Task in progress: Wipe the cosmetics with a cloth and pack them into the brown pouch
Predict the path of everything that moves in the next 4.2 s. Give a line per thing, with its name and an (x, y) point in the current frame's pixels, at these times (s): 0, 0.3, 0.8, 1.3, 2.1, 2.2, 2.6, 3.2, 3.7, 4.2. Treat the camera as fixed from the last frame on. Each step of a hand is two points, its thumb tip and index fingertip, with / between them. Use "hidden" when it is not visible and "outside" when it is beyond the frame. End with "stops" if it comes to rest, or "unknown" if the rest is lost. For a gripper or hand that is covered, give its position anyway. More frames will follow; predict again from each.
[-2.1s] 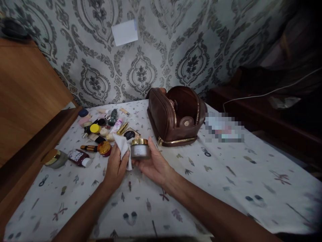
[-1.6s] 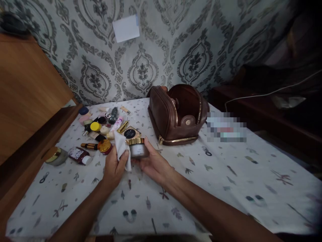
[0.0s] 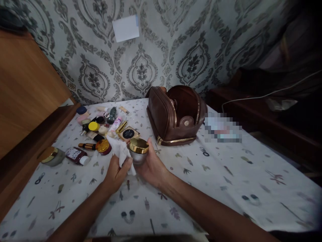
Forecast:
white wiping cloth: (121, 151) (120, 149) (114, 144) (117, 150) (124, 154) (123, 154) (124, 158) (117, 154) (115, 148) (117, 145)
frosted silver jar with gold lid: (138, 150) (137, 151) (131, 154) (132, 154) (135, 151) (135, 153) (136, 157) (128, 150) (121, 156) (128, 145)
left hand: (130, 156)/(132, 146) (132, 154)/(127, 141) (121, 145)/(122, 140) (115, 142)/(116, 133) (129, 151)/(130, 141) (130, 155)/(132, 142) (138, 172)/(131, 144) (131, 157)/(124, 143) (109, 137)/(122, 141) (115, 142)/(118, 134)
right hand: (147, 135)/(127, 140) (145, 136)/(126, 140) (133, 145)/(129, 141) (137, 139)/(129, 141) (142, 141)/(131, 140) (144, 138)/(131, 140) (142, 135)/(130, 141) (128, 151)/(131, 151) (126, 158)/(126, 144) (135, 143)/(133, 143)

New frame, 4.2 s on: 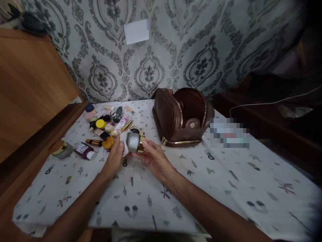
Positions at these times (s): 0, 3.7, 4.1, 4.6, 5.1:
white wiping cloth: (123, 142) (130, 147) (129, 153) (106, 136) (125, 140)
square gold compact with black round label: (135, 131) (135, 131) (135, 131) (131, 135) (134, 138)
left hand: (122, 139)/(124, 132) (129, 145)/(129, 158) (134, 148)/(132, 159) (99, 134)/(111, 144) (126, 142)/(124, 131)
right hand: (142, 141)/(139, 141) (192, 118)/(186, 118) unknown

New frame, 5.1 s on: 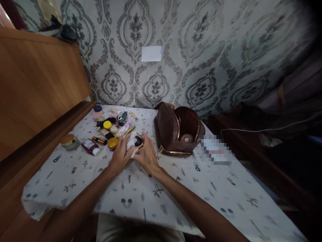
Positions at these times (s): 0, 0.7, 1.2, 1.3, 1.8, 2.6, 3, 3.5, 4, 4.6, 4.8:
white wiping cloth: (131, 143) (125, 140) (131, 147) (132, 147) (130, 146) (131, 146) (129, 144) (130, 146) (132, 149) (130, 149) (136, 154)
square gold compact with black round label: (138, 142) (135, 145) (137, 154) (137, 155) (137, 153) (142, 147) (140, 153) (143, 148) (145, 144) (142, 147) (146, 144)
left hand: (132, 144)/(131, 135) (131, 136)/(130, 135) (135, 144)/(135, 146) (137, 148)/(138, 141) (135, 143)/(133, 149) (136, 143)/(136, 149) (134, 142)/(133, 148) (134, 143)/(134, 151) (139, 149)/(139, 151) (135, 144)/(134, 152) (142, 153)/(142, 156)
right hand: (132, 151)/(142, 131) (140, 153)/(141, 145) (139, 157)/(139, 155) (138, 158)/(138, 154) (138, 157)/(137, 154) (144, 150)/(142, 147) (147, 147)/(144, 152) (143, 151)/(142, 147) (150, 145)/(144, 144) (144, 150)/(148, 149) (147, 148)/(150, 147)

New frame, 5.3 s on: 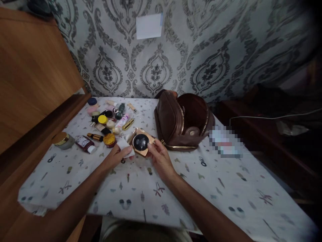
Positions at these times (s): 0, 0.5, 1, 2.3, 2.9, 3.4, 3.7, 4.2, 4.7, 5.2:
white wiping cloth: (125, 147) (128, 149) (137, 150) (130, 143) (132, 146) (135, 157) (130, 145) (133, 151) (141, 151) (134, 153)
square gold compact with black round label: (141, 142) (140, 142) (148, 149) (144, 145) (147, 141) (143, 156) (141, 150) (145, 143) (147, 147) (146, 147)
left hand: (133, 146)/(132, 155) (137, 151)/(137, 153) (139, 155)/(138, 148) (133, 143)/(136, 135) (134, 145)/(135, 133) (137, 154)/(144, 143) (133, 146)/(137, 136) (136, 147)/(136, 138) (138, 154)/(145, 141) (137, 153)/(138, 142)
right hand: (148, 143)/(146, 140) (141, 150)/(146, 145) (146, 146)/(144, 139) (148, 147)/(143, 140) (154, 138)/(145, 137) (136, 163)/(141, 160) (141, 150)/(138, 145) (146, 144)/(143, 139) (154, 140)/(147, 141) (156, 136)/(143, 138)

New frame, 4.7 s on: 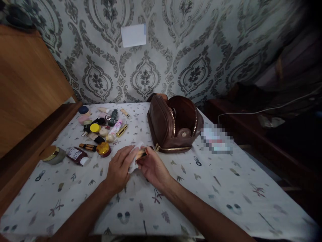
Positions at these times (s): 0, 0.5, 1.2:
white wiping cloth: (135, 159) (128, 162) (128, 166)
square gold compact with black round label: (141, 154) (140, 154) (149, 157)
left hand: (133, 162)/(138, 148) (132, 161)/(132, 149) (129, 163)/(129, 154)
right hand: (147, 145)/(141, 147) (149, 142)/(137, 145) (157, 166)/(153, 144)

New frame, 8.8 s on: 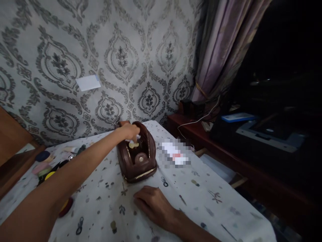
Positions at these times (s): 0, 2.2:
right hand: (137, 200)/(133, 203) (104, 188)/(86, 209)

